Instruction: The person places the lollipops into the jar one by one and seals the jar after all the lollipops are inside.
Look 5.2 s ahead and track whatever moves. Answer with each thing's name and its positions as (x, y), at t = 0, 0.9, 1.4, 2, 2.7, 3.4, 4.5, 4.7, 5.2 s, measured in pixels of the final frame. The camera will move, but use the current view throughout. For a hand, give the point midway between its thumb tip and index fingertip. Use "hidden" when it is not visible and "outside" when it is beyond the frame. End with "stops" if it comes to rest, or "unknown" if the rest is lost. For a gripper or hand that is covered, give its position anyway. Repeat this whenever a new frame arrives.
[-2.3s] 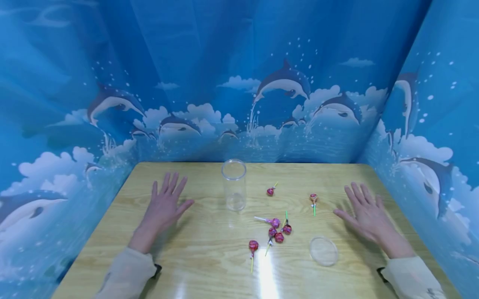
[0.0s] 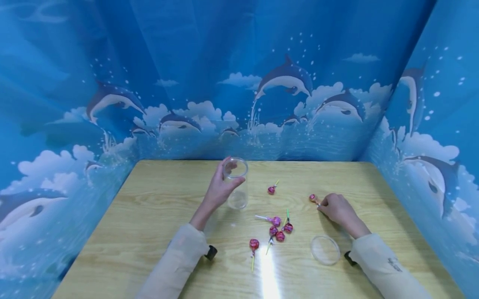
orange lollipop with green stick: (314, 199) (306, 188) (296, 172) (276, 161) (255, 160) (236, 165) (234, 194) stops
right hand: (320, 210) (316, 188) (308, 172) (289, 159) (267, 157) (248, 161) (254, 158) (265, 159) (278, 166)

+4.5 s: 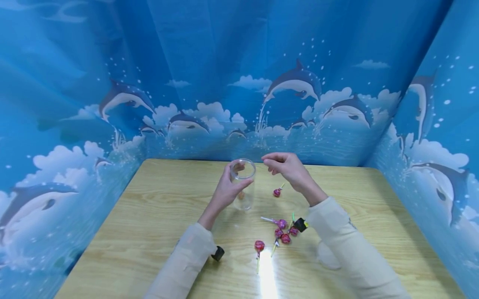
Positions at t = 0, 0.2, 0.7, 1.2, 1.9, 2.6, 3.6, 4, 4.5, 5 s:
pink-red lollipop with yellow stick: (278, 192) (278, 192) (278, 192) (278, 192) (278, 192) (284, 198) (288, 196) (292, 187) (287, 178) (277, 172)
right hand: (263, 160) (273, 161) (285, 168) (287, 176) (283, 185) (290, 196) (297, 193) (303, 186) (299, 176) (290, 170)

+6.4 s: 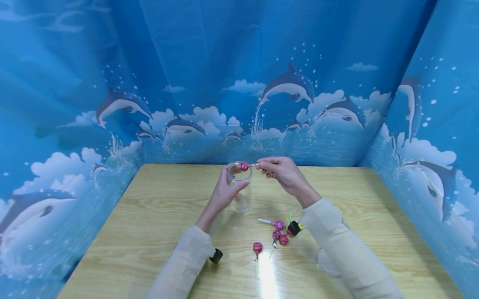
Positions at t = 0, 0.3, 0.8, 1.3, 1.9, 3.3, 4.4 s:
pink-red lollipop with yellow stick: (245, 166) (243, 166) (241, 169) (242, 171) (246, 205) stops
right hand: (258, 162) (254, 161) (250, 161) (244, 160) (253, 159) (296, 198) (295, 220)

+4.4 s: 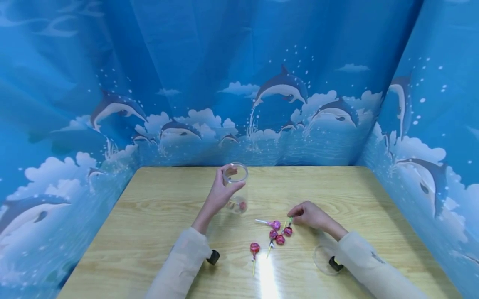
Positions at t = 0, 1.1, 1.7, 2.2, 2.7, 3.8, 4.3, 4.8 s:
dark red lollipop with green stick: (288, 230) (293, 224) (300, 208) (292, 193) (284, 184) (254, 167) (241, 166) (235, 170)
right hand: (291, 220) (306, 222) (314, 208) (306, 193) (298, 185) (267, 166) (254, 165) (246, 165)

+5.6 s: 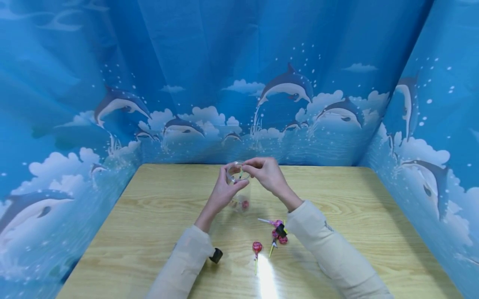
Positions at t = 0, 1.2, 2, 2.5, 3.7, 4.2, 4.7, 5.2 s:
red lollipop with yellow stick: (283, 240) (283, 240) (283, 240) (283, 240) (284, 240) (283, 240) (288, 241) (291, 214)
right hand: (241, 167) (282, 187) (288, 212) (286, 223) (295, 235) (295, 238) (298, 234) (304, 212)

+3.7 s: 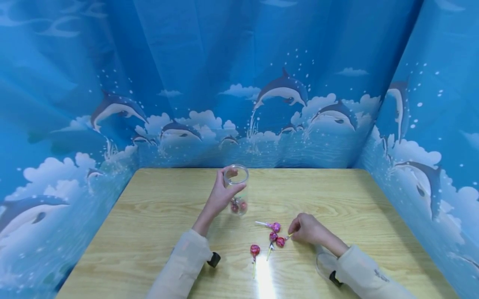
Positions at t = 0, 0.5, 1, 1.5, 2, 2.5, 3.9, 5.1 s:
red lollipop with yellow stick: (281, 242) (280, 242) (286, 243) (287, 215) (281, 197) (269, 185) (238, 172) (239, 209)
right hand: (292, 237) (292, 240) (295, 236) (301, 214) (294, 197) (282, 184) (251, 169) (250, 167)

